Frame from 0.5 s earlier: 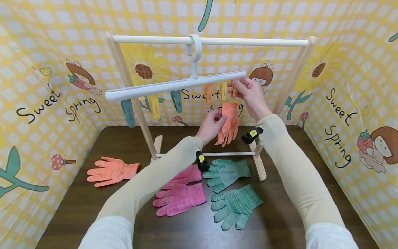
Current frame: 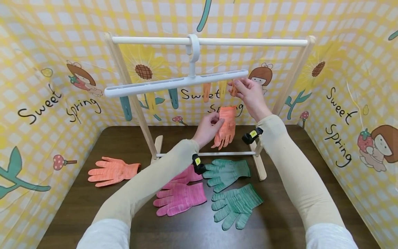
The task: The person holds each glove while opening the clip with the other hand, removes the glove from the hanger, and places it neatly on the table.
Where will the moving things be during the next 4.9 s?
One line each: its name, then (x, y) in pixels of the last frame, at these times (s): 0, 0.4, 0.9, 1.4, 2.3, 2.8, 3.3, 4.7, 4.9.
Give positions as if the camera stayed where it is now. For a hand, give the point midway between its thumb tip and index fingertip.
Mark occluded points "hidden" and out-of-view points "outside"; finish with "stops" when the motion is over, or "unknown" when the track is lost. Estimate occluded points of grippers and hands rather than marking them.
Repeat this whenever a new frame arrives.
orange knit glove: (226, 126) (222, 128) (217, 132) (214, 134) (205, 146) (201, 152) (191, 158) (143, 166) (137, 168)
left hand: (216, 121) (213, 122) (209, 124) (206, 127) (196, 139) (193, 145) (183, 150) (135, 159) (128, 160)
right hand: (226, 82) (226, 83) (229, 85) (229, 97) (239, 129) (243, 144) (244, 153) (241, 162) (241, 163)

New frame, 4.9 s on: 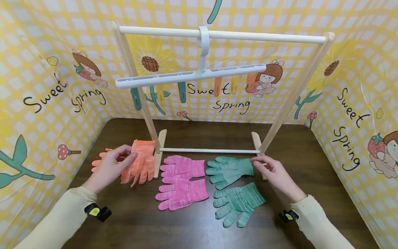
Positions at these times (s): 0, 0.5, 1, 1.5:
orange knit glove: (141, 162) (128, 162) (123, 174) (109, 197)
left hand: (132, 153) (122, 155) (120, 166) (112, 186)

